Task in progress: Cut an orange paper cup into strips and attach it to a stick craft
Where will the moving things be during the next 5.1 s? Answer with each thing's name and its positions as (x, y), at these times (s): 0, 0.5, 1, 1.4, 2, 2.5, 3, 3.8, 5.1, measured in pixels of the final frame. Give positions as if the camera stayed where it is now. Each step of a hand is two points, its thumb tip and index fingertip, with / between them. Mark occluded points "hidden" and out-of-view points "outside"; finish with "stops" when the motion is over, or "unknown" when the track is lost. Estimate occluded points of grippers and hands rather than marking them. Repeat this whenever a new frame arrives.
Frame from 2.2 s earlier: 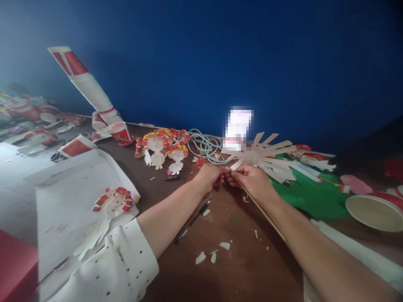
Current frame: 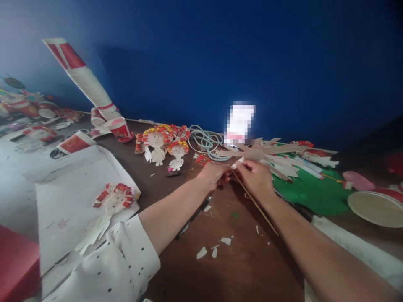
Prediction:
paper cup cut into radiating strips: (255, 154) (255, 153) (254, 153) (254, 154) (248, 153) (248, 154) (247, 153) (246, 152) (241, 155)
left hand: (234, 167)/(231, 169) (233, 167)/(232, 168) (234, 166)/(231, 166) (234, 166)/(231, 167) (232, 163)/(229, 164) (234, 164)/(231, 164) (234, 164)/(233, 165) (232, 161)/(229, 164) (232, 159)/(224, 162)
right hand: (238, 161)/(237, 172) (238, 161)/(235, 168) (236, 161)/(234, 167) (235, 162)/(234, 165) (231, 168)/(228, 164) (232, 170)/(229, 163) (232, 170)/(228, 164) (230, 169)/(227, 161) (230, 172)/(225, 163)

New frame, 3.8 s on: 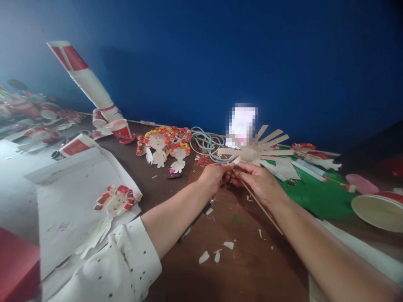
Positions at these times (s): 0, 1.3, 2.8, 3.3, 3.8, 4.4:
paper cup cut into radiating strips: (249, 154) (243, 157) (246, 152) (246, 154) (245, 154) (241, 160)

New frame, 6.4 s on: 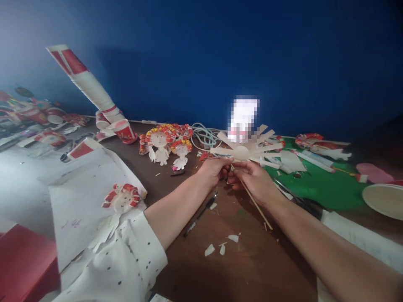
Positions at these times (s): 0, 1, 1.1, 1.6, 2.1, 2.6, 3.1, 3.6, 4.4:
paper cup cut into radiating strips: (241, 154) (235, 155) (236, 155) (237, 158) (246, 154) (252, 160) (253, 158) (259, 153) (258, 150)
thin wooden stick: (251, 198) (252, 196) (254, 197) (260, 192) (282, 187) (245, 196) (243, 191) (245, 188) (248, 191)
left hand: (233, 158)/(229, 161) (234, 157)/(227, 162) (235, 157)/(228, 162) (220, 148)/(217, 153) (225, 155)/(224, 155) (229, 159)/(230, 163) (227, 157)/(229, 158) stops
right hand: (233, 171)/(232, 165) (230, 172)/(231, 168) (232, 172)/(232, 168) (241, 172)/(238, 170) (257, 161)/(251, 154) (232, 173)/(231, 172) (231, 170)/(229, 162) (235, 168)/(232, 156) (237, 168)/(234, 154)

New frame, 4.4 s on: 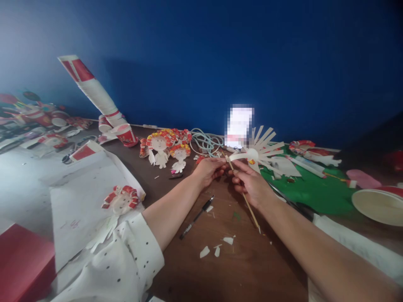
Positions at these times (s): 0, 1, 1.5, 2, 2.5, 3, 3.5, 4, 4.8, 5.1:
paper cup cut into radiating strips: (253, 155) (251, 153) (250, 153) (252, 153) (249, 152) (244, 147) (247, 149) (249, 152) (246, 158) (244, 159)
thin wooden stick: (243, 195) (244, 194) (245, 196) (245, 197) (245, 199) (248, 202) (250, 200) (247, 198) (241, 201) (242, 202)

